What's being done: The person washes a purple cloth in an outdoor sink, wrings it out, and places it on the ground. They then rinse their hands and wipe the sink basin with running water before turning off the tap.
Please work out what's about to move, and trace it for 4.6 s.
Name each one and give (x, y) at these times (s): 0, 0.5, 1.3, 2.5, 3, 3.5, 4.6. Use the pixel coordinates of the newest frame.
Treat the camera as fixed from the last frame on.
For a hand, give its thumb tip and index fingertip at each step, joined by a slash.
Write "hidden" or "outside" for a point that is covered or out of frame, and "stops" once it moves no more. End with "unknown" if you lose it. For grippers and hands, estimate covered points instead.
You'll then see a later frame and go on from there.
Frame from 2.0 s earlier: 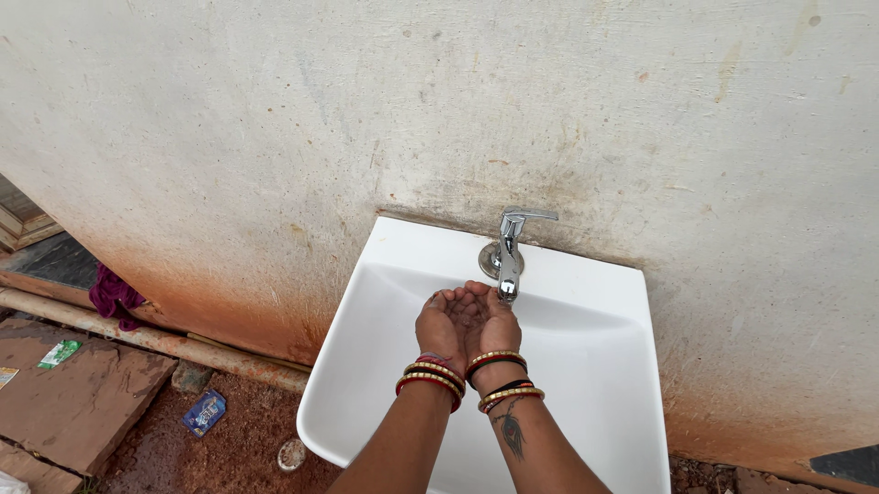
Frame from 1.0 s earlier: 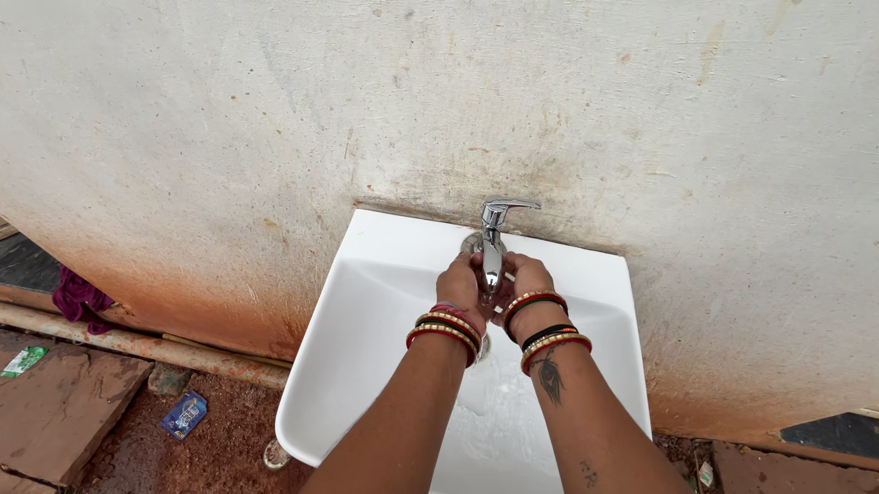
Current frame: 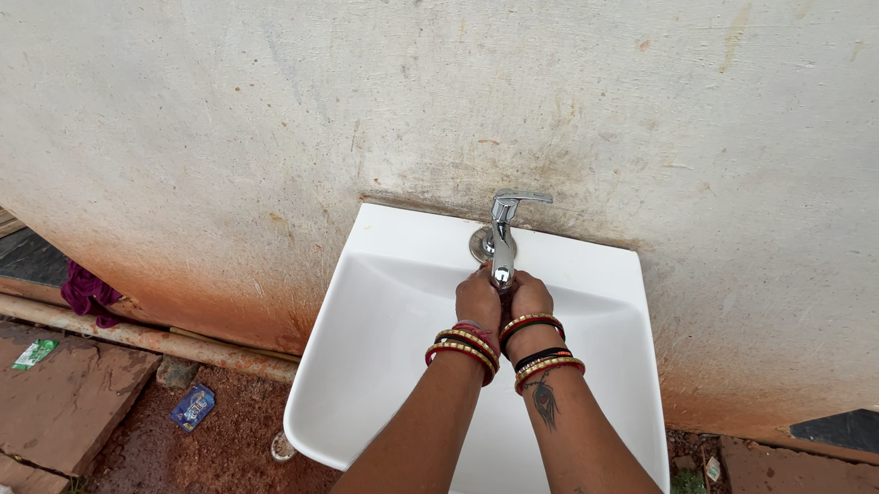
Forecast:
left hand: (487, 268)/(503, 260) (441, 295)/(456, 297) (506, 218)/(505, 229) (481, 283)/(497, 285) (384, 261)/(376, 249) (484, 272)/(501, 279) (444, 229)/(457, 226)
right hand: (515, 271)/(501, 272) (464, 293)/(444, 291) (540, 196)/(527, 213) (509, 289)/(499, 287) (407, 248)/(385, 255) (534, 292)/(507, 275) (469, 215)/(451, 210)

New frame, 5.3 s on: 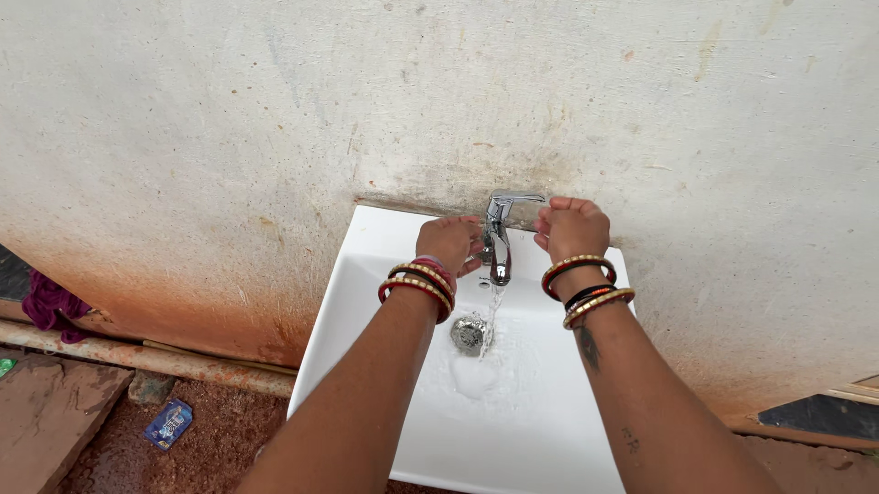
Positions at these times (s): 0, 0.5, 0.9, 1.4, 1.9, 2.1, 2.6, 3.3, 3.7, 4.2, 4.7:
left hand: (476, 230)/(479, 223) (470, 294)/(485, 294) (470, 288)/(486, 288) (416, 295)/(427, 294) (518, 136)/(527, 154) (521, 186)/(532, 196) (459, 253)/(471, 258) (472, 271)/(486, 260) (451, 292)/(466, 289) (460, 158)/(466, 152) (471, 233)/(483, 238)
right hand: (556, 211)/(552, 202) (503, 295)/(483, 286) (501, 288)/(484, 280) (444, 291)/(429, 286) (530, 133)/(507, 143) (523, 183)/(499, 203) (523, 190)/(534, 171) (502, 257)/(480, 261) (478, 287)/(455, 284) (463, 145)/(438, 144) (541, 178)/(538, 166)

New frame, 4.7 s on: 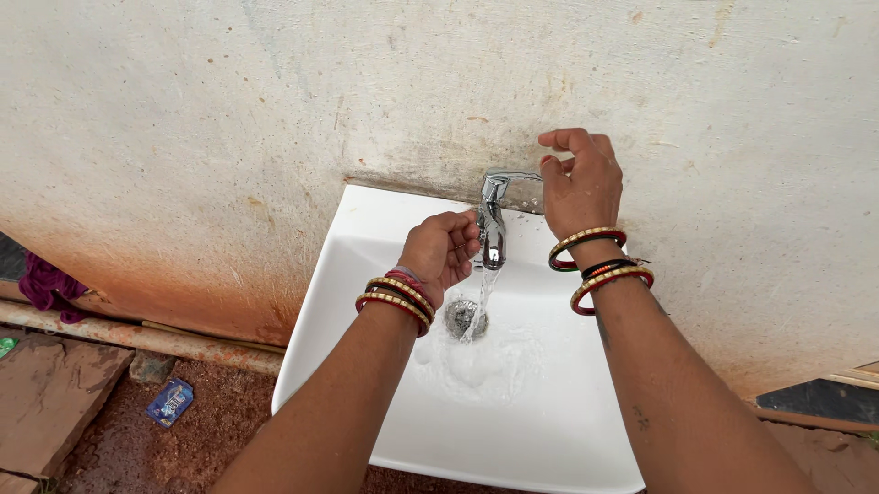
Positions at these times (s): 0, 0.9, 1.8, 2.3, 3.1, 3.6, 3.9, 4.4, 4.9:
chrome tap lever handle: (514, 174) (500, 187) stops
left hand: (468, 215)/(481, 221) (485, 265)/(498, 260) (567, 336)/(584, 336) (522, 439)/(527, 466) (314, 321)/(312, 280) (220, 287)/(267, 266) (338, 302)/(318, 253) (490, 343)/(460, 300) (635, 358)/(653, 310)
right hand: (543, 156)/(541, 144) (499, 205)/(498, 207) (642, 330)/(640, 306) (634, 392)/(601, 390) (480, 311)/(518, 299) (226, 280)/(250, 229) (361, 329)/(380, 278) (613, 356)/(620, 305) (642, 317)/(679, 290)

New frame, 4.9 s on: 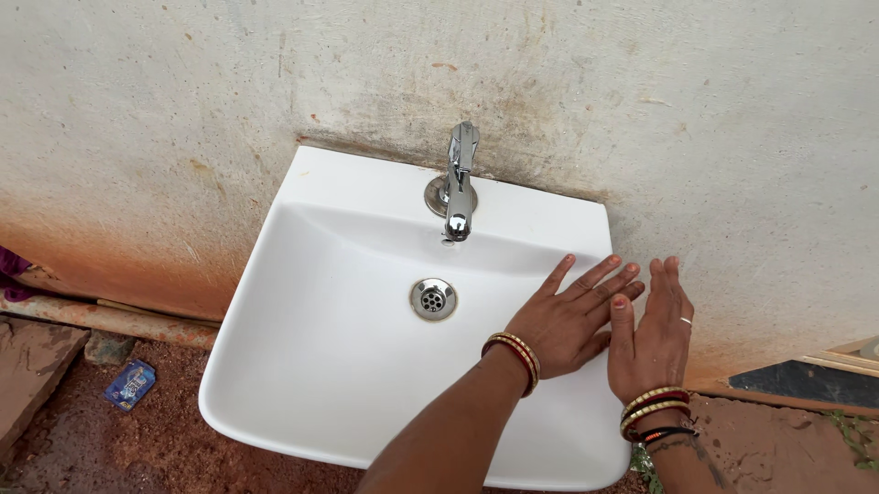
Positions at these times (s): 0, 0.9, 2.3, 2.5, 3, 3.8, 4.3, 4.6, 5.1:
left hand: (612, 337)/(632, 285) (396, 195)/(367, 154) (618, 438)/(601, 358) (409, 333)/(385, 280) (732, 460)/(682, 386) (710, 394)/(754, 362) (538, 392)/(517, 325) (471, 401)/(456, 341) (241, 408)/(199, 336)
right hand: (620, 294)/(660, 265) (487, 245)/(521, 190) (628, 333)/(636, 307) (644, 348)/(618, 347) (698, 388)/(644, 374) (763, 397)/(747, 373) (557, 347)/(574, 309) (495, 395)/(518, 340) (565, 428)/(595, 366)

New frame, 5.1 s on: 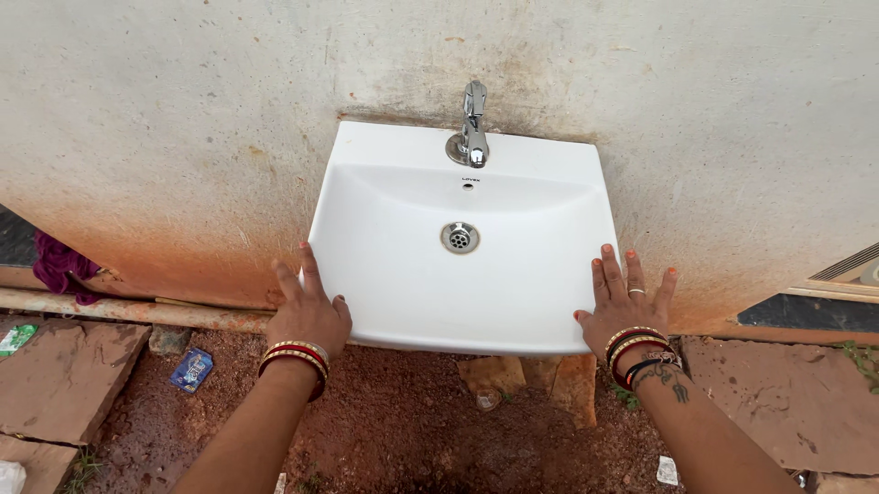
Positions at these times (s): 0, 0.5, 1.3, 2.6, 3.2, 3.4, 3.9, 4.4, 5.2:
left hand: (331, 303)/(295, 255) (350, 304)/(349, 283) (360, 331)/(364, 310) (369, 238)/(356, 187) (388, 289)/(378, 293) (438, 257)/(405, 194) (395, 246)/(341, 181) (375, 247)/(320, 183) (479, 249)/(443, 180)
right hand: (580, 307)/(599, 258) (568, 339)/(572, 345) (581, 336)/(577, 323) (575, 253)/(595, 202) (598, 284)/(618, 285) (571, 254)/(606, 210) (590, 249)/(635, 197) (577, 244)/(616, 190) (666, 275)/(715, 228)

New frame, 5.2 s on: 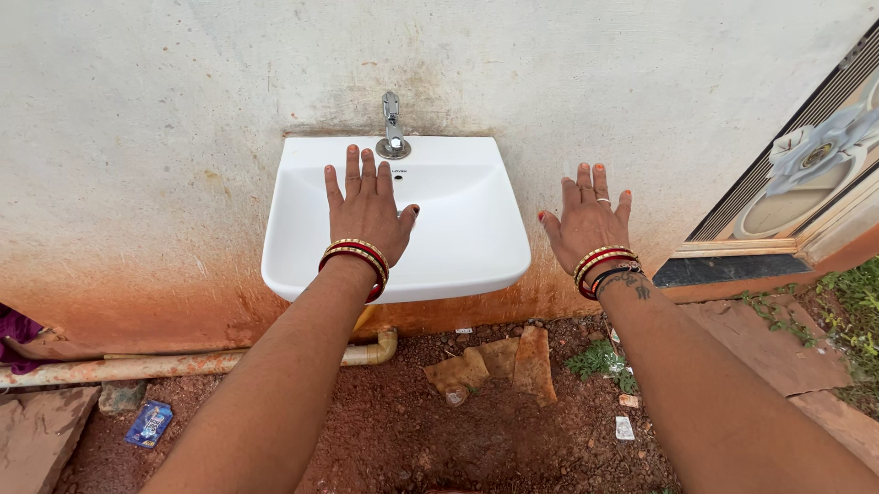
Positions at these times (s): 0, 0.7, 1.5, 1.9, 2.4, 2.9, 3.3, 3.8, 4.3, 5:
left hand: (411, 207)/(380, 162) (322, 224)/(277, 185) (396, 212)/(362, 170) (382, 221)/(348, 183) (362, 233)/(326, 197) (359, 241)/(325, 206) (360, 245)/(327, 210) (361, 261)/(329, 229) (356, 283)/(334, 271) (367, 286)/(364, 276)
right hand: (545, 214)/(573, 181) (451, 208)/(470, 175) (513, 211)/(535, 180) (494, 216)/(514, 186) (474, 229)/(493, 200) (470, 236)/(489, 210) (467, 246)/(485, 219) (460, 268)/(478, 250) (462, 273)/(473, 284) (445, 281)/(461, 272)

